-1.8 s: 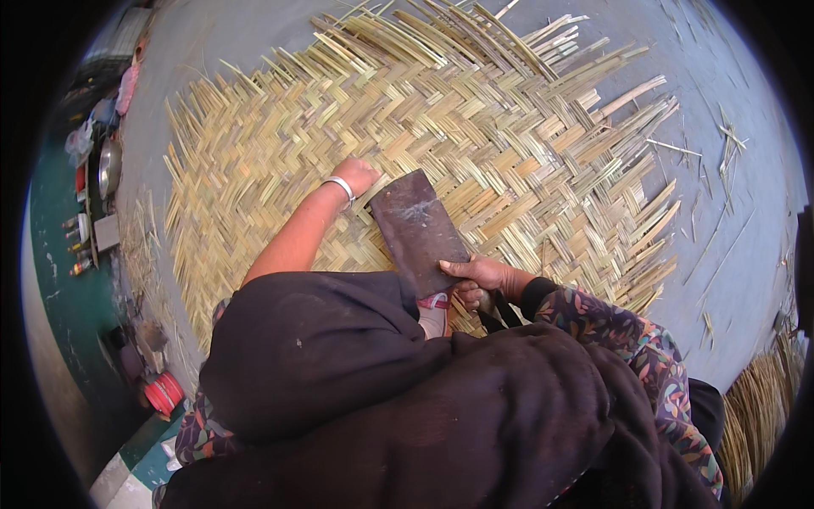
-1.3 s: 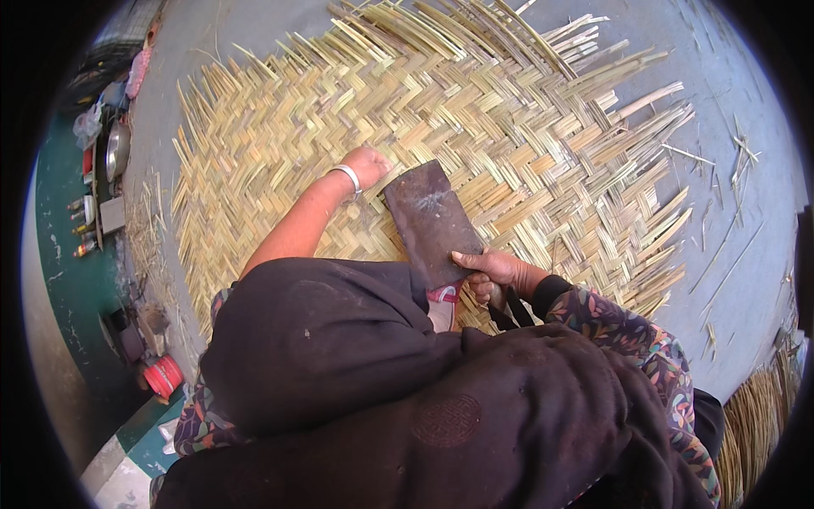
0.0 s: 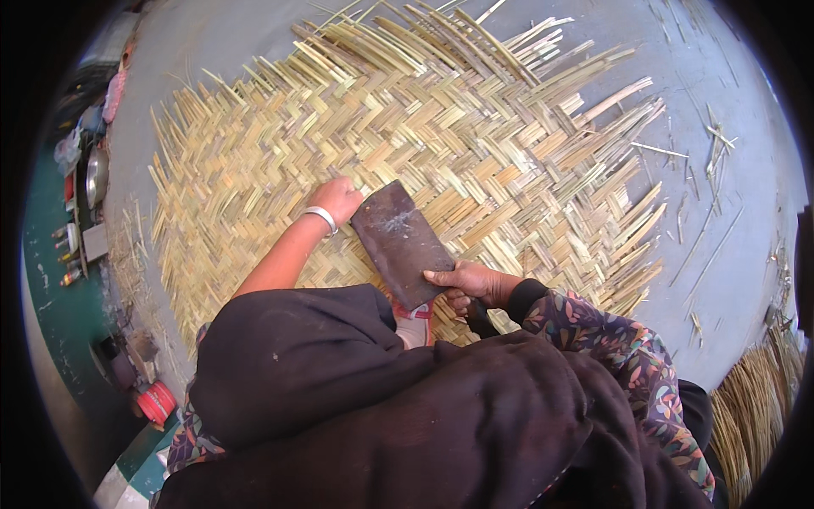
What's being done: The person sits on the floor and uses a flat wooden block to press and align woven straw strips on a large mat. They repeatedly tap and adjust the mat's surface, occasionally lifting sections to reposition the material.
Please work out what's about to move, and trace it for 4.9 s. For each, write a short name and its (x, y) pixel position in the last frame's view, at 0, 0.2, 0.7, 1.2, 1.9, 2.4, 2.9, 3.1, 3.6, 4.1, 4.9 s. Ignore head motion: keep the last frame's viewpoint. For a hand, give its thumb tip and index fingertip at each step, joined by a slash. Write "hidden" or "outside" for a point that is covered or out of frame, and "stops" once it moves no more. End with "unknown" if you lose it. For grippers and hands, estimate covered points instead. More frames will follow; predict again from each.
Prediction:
broad dark cleaver: (402, 244) (425, 237) (433, 189) (433, 189) (427, 175) (415, 173) (364, 150) (364, 148) (370, 152) stops
left hand: (355, 194)/(347, 198) (353, 194)/(348, 197) (372, 189)/(351, 207) (359, 203)/(341, 219) (358, 193)/(356, 193) (362, 192)/(362, 201) (366, 197)/(367, 208) (367, 195)/(367, 209) (360, 198)/(365, 204) (359, 198)/(362, 204) (367, 198)/(370, 205)
right hand: (426, 272)/(441, 288) (456, 270)/(468, 282) (476, 229)/(489, 227) (476, 230)/(489, 228) (459, 217)/(472, 218) (444, 217)/(455, 215) (388, 192)/(399, 194) (386, 188)/(396, 192) (391, 194)/(401, 198) (393, 200)/(405, 201) (389, 201)/(397, 203)

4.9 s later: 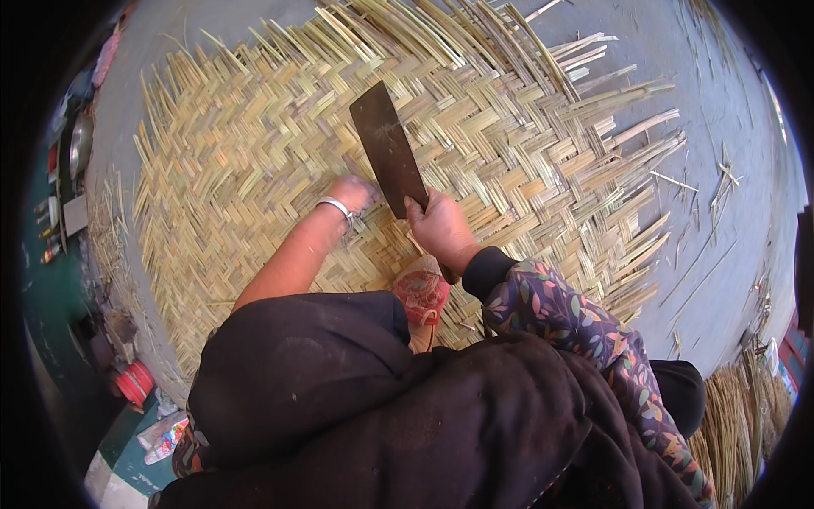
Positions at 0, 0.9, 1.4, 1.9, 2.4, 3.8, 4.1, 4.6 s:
broad dark cleaver: (388, 149) (448, 158) (460, 170) (458, 169) (458, 168) (449, 171) stops
left hand: (376, 189)/(379, 196) (365, 196)/(360, 187) (365, 183)/(361, 183) (382, 188)/(368, 191) (378, 184)/(368, 190) (370, 183)/(361, 184) (378, 185)/(365, 191) (379, 184)/(369, 191)
right hand: (406, 200)/(413, 201) (474, 212)/(484, 210) (485, 220)/(496, 220) (483, 218)/(495, 220) (482, 219)/(495, 222) (473, 221)/(485, 225) stops

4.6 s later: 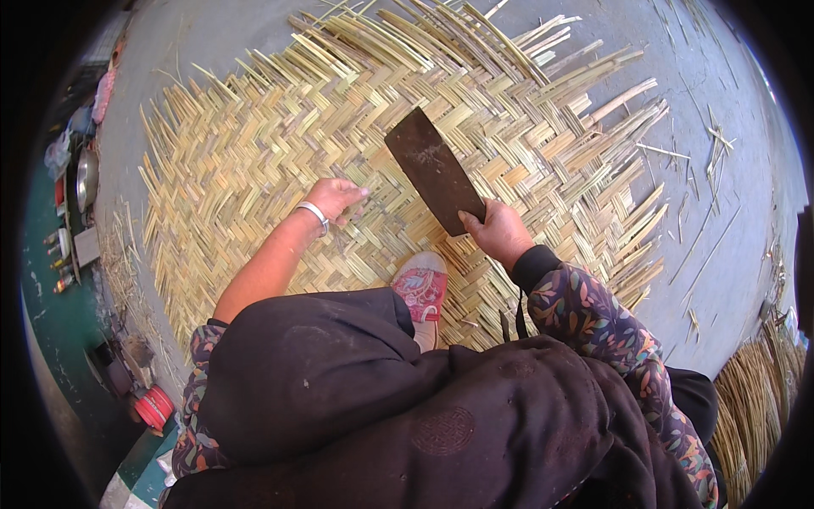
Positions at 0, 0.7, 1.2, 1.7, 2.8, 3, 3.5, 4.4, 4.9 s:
broad dark cleaver: (434, 169) (433, 171) (431, 171) (432, 172) (383, 179) (382, 185) (409, 198) (443, 192) (455, 199)
left hand: (369, 191)/(361, 200) (362, 198)/(355, 204) (361, 199)/(352, 204) (368, 191)/(361, 199) (360, 209)/(359, 207) (361, 208)/(360, 206) (356, 167)/(353, 161) (398, 107)/(383, 82) (400, 94)/(397, 78)
right hand: (461, 216)/(476, 218) (460, 216)/(475, 220) (461, 216)/(474, 219) (461, 216)/(474, 220) (453, 225)/(457, 220) (450, 225)/(452, 217) (469, 237)/(477, 233) (480, 242)/(476, 225) (493, 246)/(494, 232)

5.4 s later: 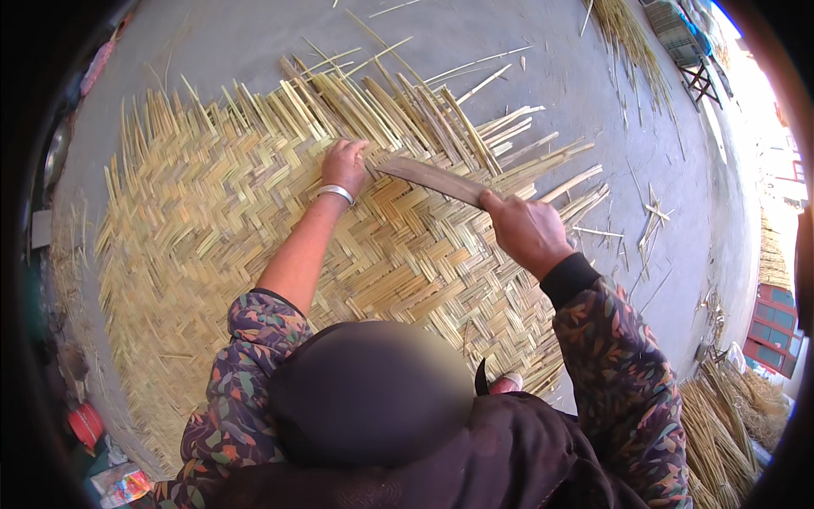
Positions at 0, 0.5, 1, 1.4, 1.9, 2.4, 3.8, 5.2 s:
broad dark cleaver: (431, 178) (419, 162) (436, 174) (436, 163) (398, 153) (391, 148) (387, 157) (480, 86)
left hand: (358, 154)/(366, 143) (364, 173)/(371, 154) (389, 178)/(388, 151) (385, 174)/(388, 156) (371, 169)/(365, 157) (368, 171)/(370, 155) (351, 173)/(334, 153) (312, 189)/(291, 169)
right hand: (500, 215)/(490, 200) (490, 183)/(493, 183) (507, 205)/(506, 199) (516, 198)/(507, 190) (474, 170)/(468, 168) (466, 162)/(463, 164) (457, 174)/(458, 175) (387, 124)/(382, 117)

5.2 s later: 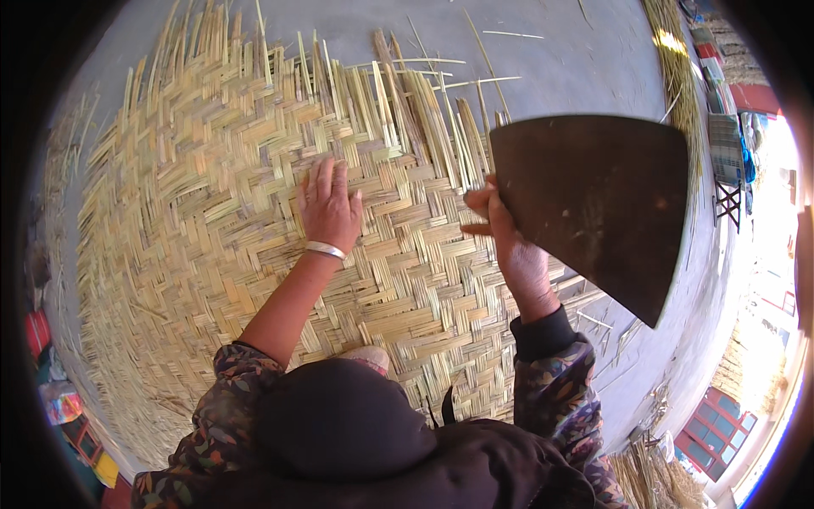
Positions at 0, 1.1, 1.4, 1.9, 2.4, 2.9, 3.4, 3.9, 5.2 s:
broad dark cleaver: (595, 204) (466, 117) (424, 126) (497, 135) (563, 273) (611, 381) (576, 375) (520, 397) (495, 400)
left hand: (357, 191)/(343, 161) (330, 199)/(322, 168) (328, 198)/(324, 167) (343, 202)/(341, 174) (351, 192)/(349, 163) (399, 181)/(400, 151) (390, 175)/(388, 152) (381, 180)/(384, 150) (568, 309)/(565, 288)
right hand: (492, 189)/(484, 173) (359, 154)/(352, 164) (349, 166)/(344, 172) (417, 163)/(410, 169) (506, 292)/(502, 292) (553, 409)/(547, 410) (538, 422)/(531, 423) (543, 436)/(544, 439) (500, 428)/(511, 416)

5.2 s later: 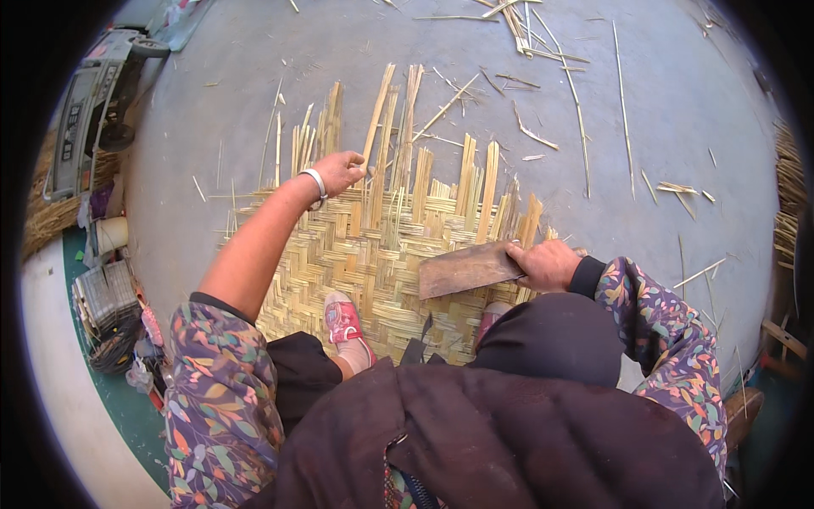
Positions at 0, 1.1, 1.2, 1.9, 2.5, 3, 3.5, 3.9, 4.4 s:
broad dark cleaver: (469, 270) (384, 152) (385, 154) (373, 139) (380, 205) (378, 218) (384, 221) (381, 221) (364, 202)
short flat straw piece: (387, 120) (391, 104) (394, 103) (435, 114) (407, 20) stops
thin straw stick: (445, 108) (445, 108) (445, 108) (445, 108) (445, 108) (445, 108) (437, 89) (438, 17) (438, 17)
left hand: (365, 170)/(361, 160) (397, 99)/(400, 105) (395, 98)/(401, 104) (429, 93)/(431, 105) (420, 124)/(423, 120) (416, 123)/(417, 119) (426, 122)/(422, 120) (402, 14)/(393, 22) (391, 110)/(382, 107)
right hand: (521, 280)/(521, 256) (416, 178)/(437, 171) (413, 182)/(435, 173) (409, 176)/(431, 172) (406, 239)/(428, 235) (400, 247)/(423, 247) (402, 249)/(426, 252) (404, 250)/(427, 249) (391, 233)/(408, 223)

